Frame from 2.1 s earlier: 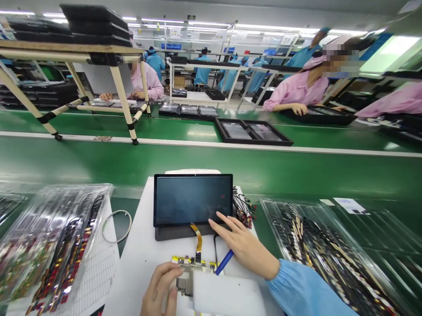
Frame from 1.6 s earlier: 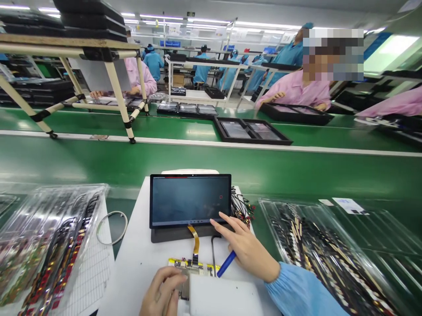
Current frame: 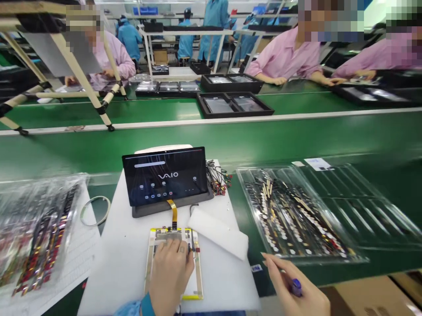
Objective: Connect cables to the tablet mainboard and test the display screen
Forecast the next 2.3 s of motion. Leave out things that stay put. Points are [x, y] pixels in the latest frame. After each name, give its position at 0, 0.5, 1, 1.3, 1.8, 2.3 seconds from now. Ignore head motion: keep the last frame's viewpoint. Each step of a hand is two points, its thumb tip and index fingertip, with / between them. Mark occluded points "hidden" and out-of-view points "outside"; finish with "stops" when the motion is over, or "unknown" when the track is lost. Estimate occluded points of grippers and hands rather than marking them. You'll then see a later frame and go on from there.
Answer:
blue marker pen: [293, 284] [274, 285] [295, 305] [213, 266] [199, 255] [202, 254]
small white sticker: hidden [255, 271] [261, 280] hidden hidden hidden
left hand: [183, 250]/[186, 257] [180, 247]/[181, 260] [179, 266]/[189, 259] [172, 263]/[183, 258] [184, 263]/[194, 254] [186, 265]/[194, 253]
right hand: [268, 263]/[261, 255] [266, 271]/[259, 272] [269, 278]/[264, 284] [215, 255]/[210, 262] [211, 252]/[201, 253] [211, 249]/[203, 250]

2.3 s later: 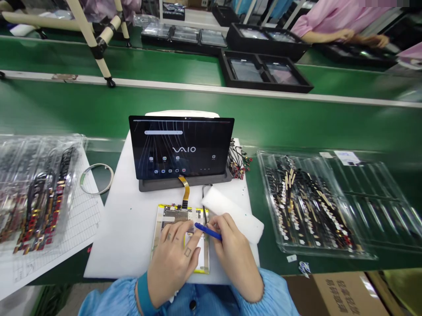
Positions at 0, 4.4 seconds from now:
left hand: [193, 241]/[201, 230] outside

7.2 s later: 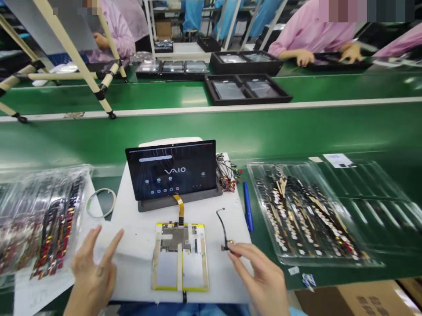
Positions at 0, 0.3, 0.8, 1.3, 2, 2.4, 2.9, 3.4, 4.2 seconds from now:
black flex cable: [224, 230] [205, 225] [207, 224] [207, 222] [203, 222] [202, 221] [200, 221] [201, 220] hidden
left hand: [101, 255]/[111, 233] [176, 267]/[198, 255] [193, 262]/[202, 252] [193, 251]/[195, 253] [188, 248]/[188, 257] [185, 251]/[191, 248] [188, 263]/[198, 252] [194, 256]/[201, 247] [109, 238]/[127, 219]
right hand: [234, 253]/[230, 247] [209, 251]/[204, 249] [212, 250]/[206, 247] [212, 250]/[205, 246] [209, 253]/[203, 248] [208, 253]/[201, 247] [208, 251]/[200, 245] [207, 248]/[200, 244] [175, 214]/[172, 189]

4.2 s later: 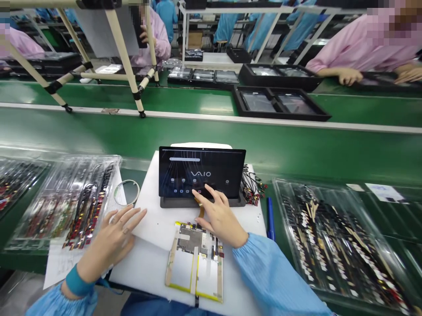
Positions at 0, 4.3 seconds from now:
white foam block: [149, 230] [232, 258]
left hand: [129, 227]/[147, 212] [203, 258]/[217, 246]
right hand: [194, 216]/[193, 191] [244, 223]/[233, 222]

